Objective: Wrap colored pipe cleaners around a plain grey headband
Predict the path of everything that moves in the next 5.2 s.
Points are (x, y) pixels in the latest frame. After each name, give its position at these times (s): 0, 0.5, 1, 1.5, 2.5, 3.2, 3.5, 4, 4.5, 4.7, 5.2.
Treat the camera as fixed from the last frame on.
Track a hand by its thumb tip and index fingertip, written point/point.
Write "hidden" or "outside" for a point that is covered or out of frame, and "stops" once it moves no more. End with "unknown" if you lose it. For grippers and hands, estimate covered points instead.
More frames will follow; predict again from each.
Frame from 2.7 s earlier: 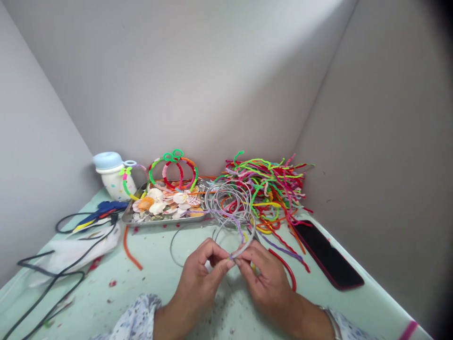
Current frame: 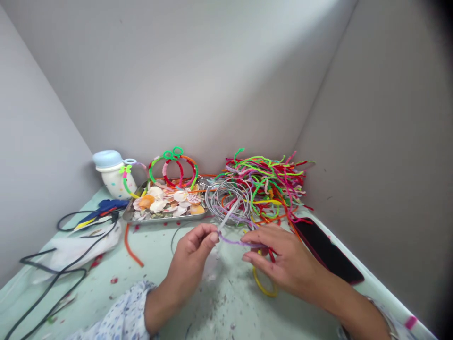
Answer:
grey headband partly wrapped in green: (225, 222) (233, 232) (233, 251) (232, 255) (235, 257) (235, 259) (236, 260) stops
lavender pipe cleaner: (253, 246) (290, 270) (282, 291) (281, 293) (287, 284) (307, 263) (320, 259) (321, 261) (326, 255) (326, 235) (318, 239)
left hand: (220, 234)/(219, 236) (229, 243)/(231, 249) (236, 248)/(235, 259) (236, 253)/(238, 256) (239, 258)/(236, 263) (236, 259)/(236, 265) (235, 259)/(235, 268) (233, 260)/(235, 268) (233, 264)/(234, 268) stops
right hand: (245, 257)/(241, 246) (279, 250)/(262, 244) (250, 251)/(239, 250) (245, 255)/(237, 253) (246, 258)/(239, 263) (243, 254)/(240, 260) (242, 252)/(240, 260) (240, 252)/(239, 260) stops

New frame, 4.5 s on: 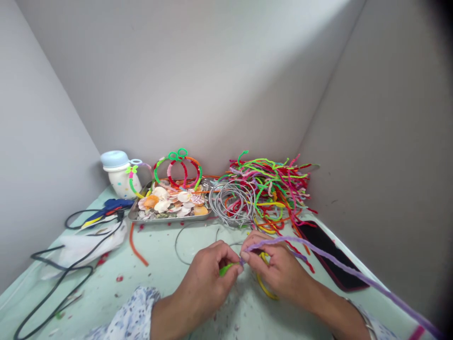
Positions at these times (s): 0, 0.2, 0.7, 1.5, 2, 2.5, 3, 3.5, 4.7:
grey headband partly wrapped in green: (239, 264) (239, 265) (239, 264) (238, 264) (240, 264) (242, 248) stops
lavender pipe cleaner: (333, 259) (332, 238) (324, 242) (258, 226) (249, 188) (224, 182) (221, 179) (211, 171) (228, 178)
left hand: (238, 265)/(239, 269) (238, 267)/(238, 272) (237, 266)/(239, 270) (236, 267)/(237, 273) (236, 266)/(237, 272) (238, 254)/(234, 260) (241, 255)/(238, 260) (233, 253)/(235, 256) (232, 256)/(242, 252)
right hand: (244, 252)/(243, 260) (243, 253)/(242, 262) (243, 252)/(243, 259) (242, 253)/(244, 266) (241, 251)/(246, 265) (254, 261)/(251, 260) (251, 245)/(244, 246) (249, 242)/(247, 254) (249, 242)/(248, 258)

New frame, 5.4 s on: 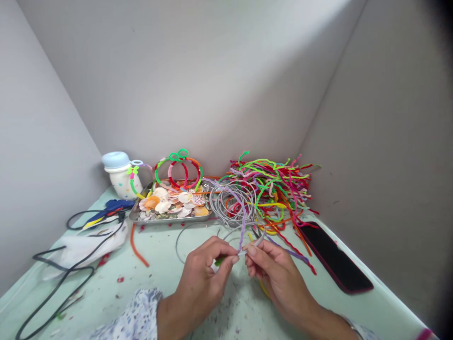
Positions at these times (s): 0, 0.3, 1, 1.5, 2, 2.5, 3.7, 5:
grey headband partly wrapped in green: (243, 252) (243, 254) (242, 254) (242, 251) (232, 224) (238, 230) (242, 253) (240, 254)
lavender pipe cleaner: (241, 200) (247, 210) (247, 217) (247, 219) (259, 253) (298, 272) (272, 299) (247, 301)
left hand: (234, 256)/(239, 260) (236, 256)/(238, 264) (237, 255)/(238, 264) (236, 254)/(237, 264) (229, 237)/(226, 242) (235, 244)/(234, 250) (245, 259)/(245, 270) (232, 255)/(234, 256)
right hand: (248, 246)/(247, 260) (247, 247)/(247, 262) (245, 245)/(247, 262) (244, 242)/(244, 255) (250, 257)/(243, 240) (278, 237)/(270, 252) (246, 241)/(248, 258) (248, 251)/(245, 261)

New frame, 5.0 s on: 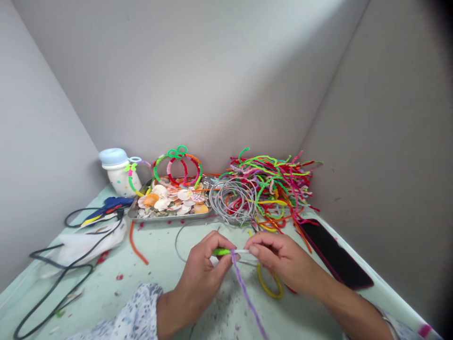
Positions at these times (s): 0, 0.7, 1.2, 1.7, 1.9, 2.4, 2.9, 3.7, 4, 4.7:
grey headband partly wrapped in green: (241, 251) (243, 254) (237, 258) (242, 255) (242, 254) (242, 254) (243, 254) (239, 273) (238, 274) (243, 250)
lavender pipe cleaner: (247, 298) (261, 299) (305, 278) (329, 251) (329, 261) (328, 233) (332, 235) (298, 237) (290, 229) (287, 233)
left hand: (232, 253)/(235, 253) (237, 257)/(238, 260) (241, 260)/(236, 262) (245, 259)/(236, 261) (243, 257)/(237, 259) (240, 258)/(236, 263) (240, 255)/(234, 264) (234, 269)/(233, 275) (233, 272)/(234, 277) (237, 255)/(240, 252)
right hand: (249, 248)/(246, 258) (248, 253)/(251, 262) (247, 256)/(250, 265) (247, 255)/(245, 260) (248, 252)/(246, 258) (246, 257)/(247, 266) (246, 258)/(247, 268) (246, 269)/(240, 274) (245, 272)/(241, 278) (250, 252)/(247, 257)

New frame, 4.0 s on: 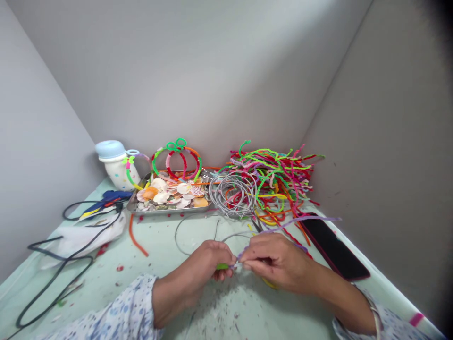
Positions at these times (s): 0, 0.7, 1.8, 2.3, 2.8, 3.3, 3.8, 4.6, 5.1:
grey headband partly wrapped in green: (237, 265) (243, 242) (245, 250) (244, 253) (244, 251) (243, 253) (243, 248) stops
lavender pipe cleaner: (290, 222) (287, 226) (278, 201) (257, 219) (256, 221) (271, 292) (270, 288) (270, 321) (262, 314)
left hand: (233, 264)/(233, 269) (237, 247)/(240, 244) (238, 252)/(241, 255) (239, 255)/(240, 260) (240, 251)/(243, 259) (241, 253)/(239, 264) (240, 247)/(237, 258) (240, 246)/(235, 260) (237, 246)/(236, 256)
right hand: (245, 264)/(240, 270) (250, 244)/(247, 250) (250, 252)/(247, 256) (250, 251)/(248, 259) (250, 250)/(250, 257) (249, 251)/(247, 257) (247, 247)/(247, 252) (247, 247)/(247, 253) (253, 247)/(248, 243)

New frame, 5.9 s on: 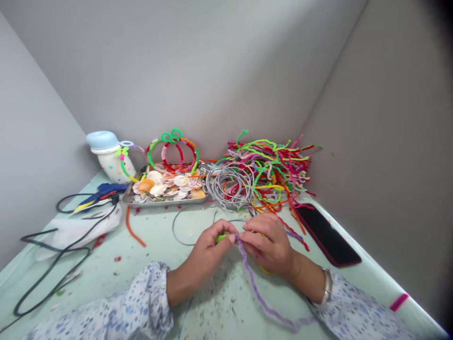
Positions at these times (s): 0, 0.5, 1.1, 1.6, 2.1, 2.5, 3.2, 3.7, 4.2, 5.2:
grey headband partly wrapped in green: (238, 236) (237, 237) (235, 238) (235, 241) (234, 244) (234, 242) (235, 245) (234, 244) (236, 248) (236, 236)
lavender pipe cleaner: (260, 298) (263, 300) (275, 281) (279, 271) (304, 243) (304, 239) (247, 195) (247, 200) (244, 198) (238, 193)
left hand: (235, 235)/(237, 239) (235, 237)/(236, 242) (234, 236)/(234, 243) (234, 239)/(234, 246) (232, 245)/(233, 248) (231, 243)/(232, 246) (234, 245)/(230, 248) (235, 246)/(230, 248) (237, 253)/(231, 252) (228, 239)/(226, 243)
right hand: (244, 239)/(240, 238) (245, 241)/(239, 241) (245, 240)/(241, 241) (242, 243)/(241, 243) (238, 243)/(244, 249) (238, 243)/(241, 247) (239, 238)/(245, 249) (239, 235)/(245, 247) (239, 237)/(246, 250) (245, 238)/(242, 239)

